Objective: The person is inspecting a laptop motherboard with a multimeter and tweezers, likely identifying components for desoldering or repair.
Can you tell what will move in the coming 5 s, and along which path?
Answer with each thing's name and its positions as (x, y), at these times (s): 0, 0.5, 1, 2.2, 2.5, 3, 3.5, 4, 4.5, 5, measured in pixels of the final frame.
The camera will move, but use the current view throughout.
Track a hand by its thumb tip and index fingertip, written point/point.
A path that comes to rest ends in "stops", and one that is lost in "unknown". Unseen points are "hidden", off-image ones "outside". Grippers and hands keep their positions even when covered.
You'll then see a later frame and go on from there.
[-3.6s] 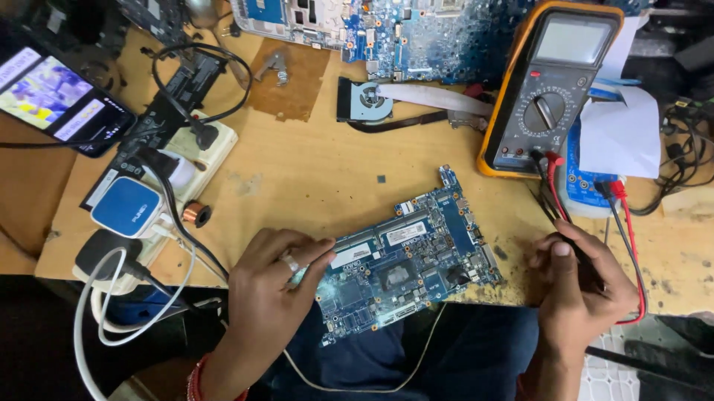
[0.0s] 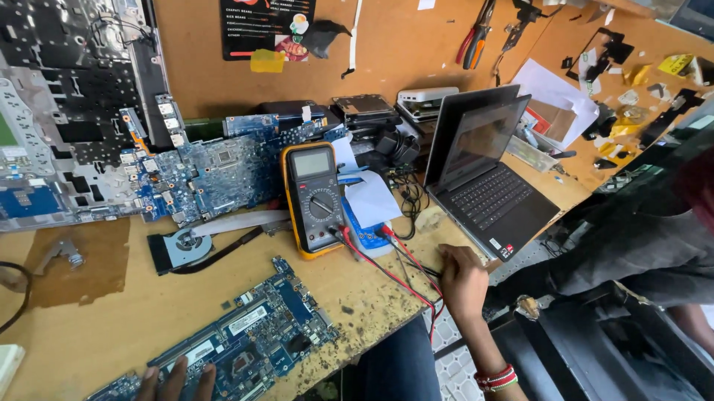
metal tweezers: (432, 272) (444, 253) (445, 198) (151, 260) (142, 239) (150, 268) (139, 283) (133, 284) stops
small pale yellow flux container: hidden (427, 222) (434, 208) (58, 257) (75, 251) (110, 255) (102, 263) (99, 266) (100, 266) (107, 265)
right hand: (455, 259)/(445, 245) (449, 257)/(448, 254) (425, 211)/(449, 200) (173, 260)/(156, 246) (155, 237)/(136, 232) (169, 265)/(147, 261) (152, 285)/(132, 276) (145, 290)/(130, 279) (136, 294)/(125, 278) (163, 298)/(135, 277)

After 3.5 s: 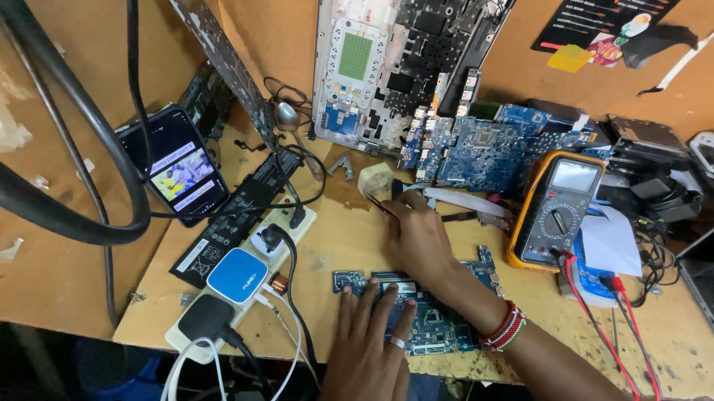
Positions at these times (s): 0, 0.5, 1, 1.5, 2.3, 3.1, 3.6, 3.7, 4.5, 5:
metal tweezers: (383, 207) (379, 206) (373, 205) (371, 203) (380, 202) (426, 226) (550, 323) (553, 329) stops
left hand: (408, 345)/(416, 304) (407, 348)/(416, 306) (407, 348)/(416, 306) (403, 349)/(416, 306) (406, 352)/(415, 307) (408, 345)/(407, 286) (425, 345)/(395, 278) (427, 346)/(393, 277) (430, 358)/(389, 275) (424, 356)/(395, 278)
right hand: (392, 214)/(379, 200) (385, 215)/(377, 201) (378, 215)/(374, 199) (387, 227)/(375, 202) (391, 217)/(378, 198) (442, 238)/(431, 221) (548, 335)/(552, 318) (550, 340)/(552, 324) (551, 344)/(551, 324) (551, 346)/(549, 329)

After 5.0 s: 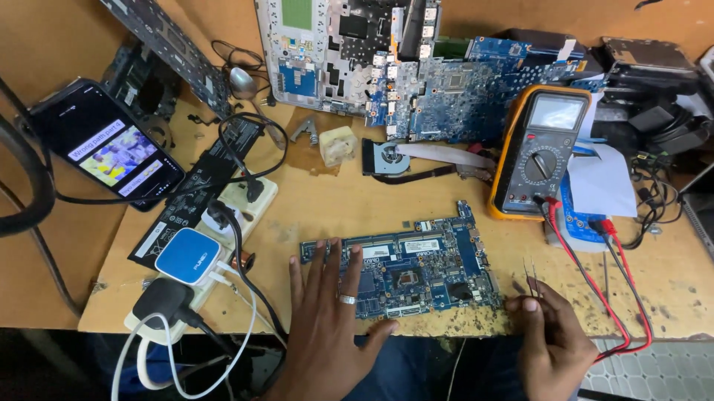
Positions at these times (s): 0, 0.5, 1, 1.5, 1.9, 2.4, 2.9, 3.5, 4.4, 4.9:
blue laptop motherboard: (402, 273) (402, 273) (404, 285) (423, 290) (425, 305) (428, 316) (442, 339) (416, 300) (399, 290) (399, 291)
metal tweezers: (533, 287) (529, 286) (542, 294) (613, 322) (598, 320) (573, 308) (574, 308) (574, 313) (471, 270) (468, 266)
left hand: (399, 321)/(358, 245) (408, 336)/(361, 245) (404, 342)/(376, 254) (401, 330)/(391, 293) (363, 347)/(367, 308) (334, 356)/(343, 325) (337, 394)/(339, 337) (343, 302)/(342, 296) (348, 288)/(352, 286) (347, 290)/(351, 286)
right hand: (533, 301)/(532, 283) (530, 301)/(531, 283) (540, 308)/(545, 291) (592, 337)/(589, 314) (584, 337)/(586, 316) (562, 320)/(571, 307) (561, 325)/(570, 309) (563, 327)/(570, 311) (478, 280)/(485, 283) (478, 281)/(480, 283)

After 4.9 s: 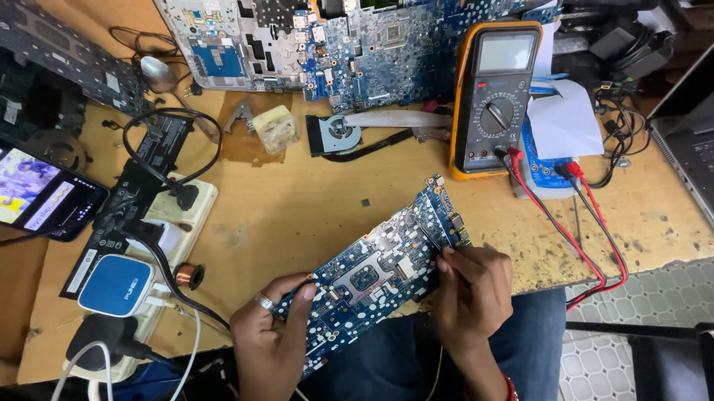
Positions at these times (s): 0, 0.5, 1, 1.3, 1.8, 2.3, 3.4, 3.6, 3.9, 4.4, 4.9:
blue laptop motherboard: (366, 278) (366, 278) (365, 279) (364, 278) (364, 278) (364, 278) (365, 278) (364, 278) (363, 278) (367, 283) (398, 361)
metal tweezers: (433, 242) (431, 242) (429, 243) (430, 243) (432, 243) (430, 241) (426, 241) (427, 241) (428, 243) (456, 249) (463, 139)
left hand: (308, 288)/(314, 283) (309, 288)/(314, 284) (309, 289)/(314, 285) (308, 289)/(314, 283) (307, 290)/(312, 287) (307, 290)/(311, 285) (308, 291)/(312, 283) (308, 290)/(313, 283) (308, 291)/(313, 284) (309, 291)/(315, 284) (340, 326)/(347, 336)
right hand: (445, 256)/(447, 258) (447, 258)/(444, 255) (444, 254)/(442, 253) (442, 254)/(443, 253) (444, 254)/(445, 252) (446, 259)/(444, 256) (444, 257)/(442, 257) (444, 256)/(442, 256) (442, 257)/(440, 258) (474, 265)/(475, 260) (483, 154)/(474, 144)

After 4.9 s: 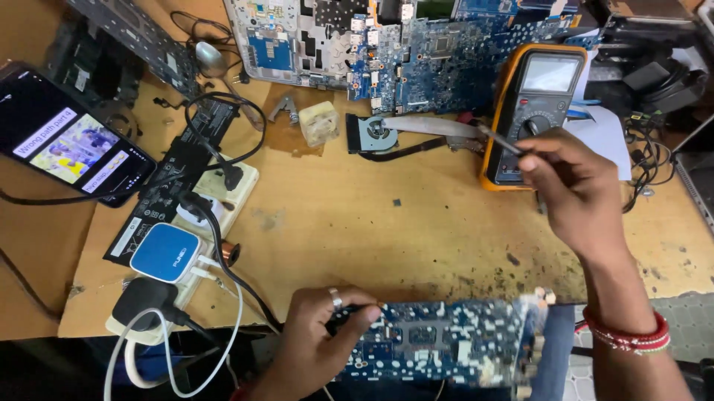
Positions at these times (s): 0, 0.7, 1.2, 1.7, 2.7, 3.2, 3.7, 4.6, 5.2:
blue laptop motherboard: (430, 342) (426, 372) (420, 369) (420, 369) (419, 368) (419, 370) (421, 364) (406, 297) (406, 294)
metal tweezers: (504, 143) (345, 144) (341, 137) (345, 134) (344, 135) (346, 135) (406, 139) (497, 266) (485, 249)
left hand: (378, 303)/(379, 316) (390, 335)/(393, 340) (389, 334)/(396, 340) (390, 334)/(396, 341) (389, 334)/(397, 338) (391, 335)/(399, 338) (380, 326)/(389, 331) (340, 285)/(349, 286) (341, 283)/(352, 286)
right hand: (523, 158)/(515, 148) (358, 157)/(349, 139) (361, 156)/(350, 134) (368, 160)/(354, 135) (365, 158)/(353, 149) (365, 148)/(352, 130) (434, 157)/(420, 142) (515, 275)/(518, 268) (513, 263)/(505, 259)

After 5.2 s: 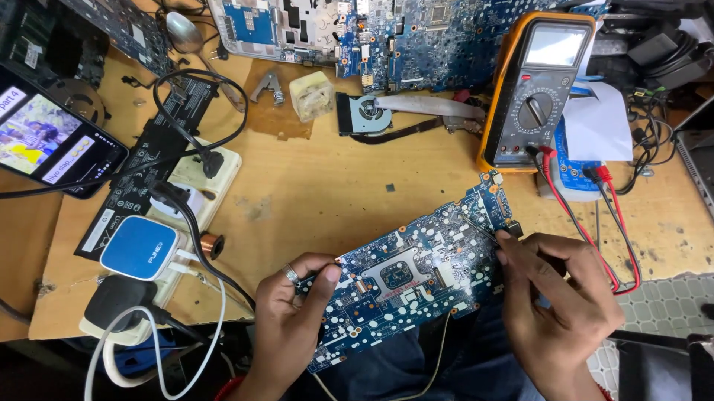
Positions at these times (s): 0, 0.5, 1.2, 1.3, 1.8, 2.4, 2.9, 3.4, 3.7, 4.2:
metal tweezers: (483, 228) (481, 226) (481, 235) (480, 235) (476, 234) (476, 237) (476, 233) (474, 232) stops
right hand: (511, 243)/(504, 238) (510, 240)/(501, 245) (497, 243)/(504, 240) (499, 244)/(502, 242) (512, 249)/(498, 245) (518, 251)/(496, 247) (522, 258)/(494, 249) (519, 261)/(487, 249) (519, 271)/(487, 250) (513, 271)/(483, 252)

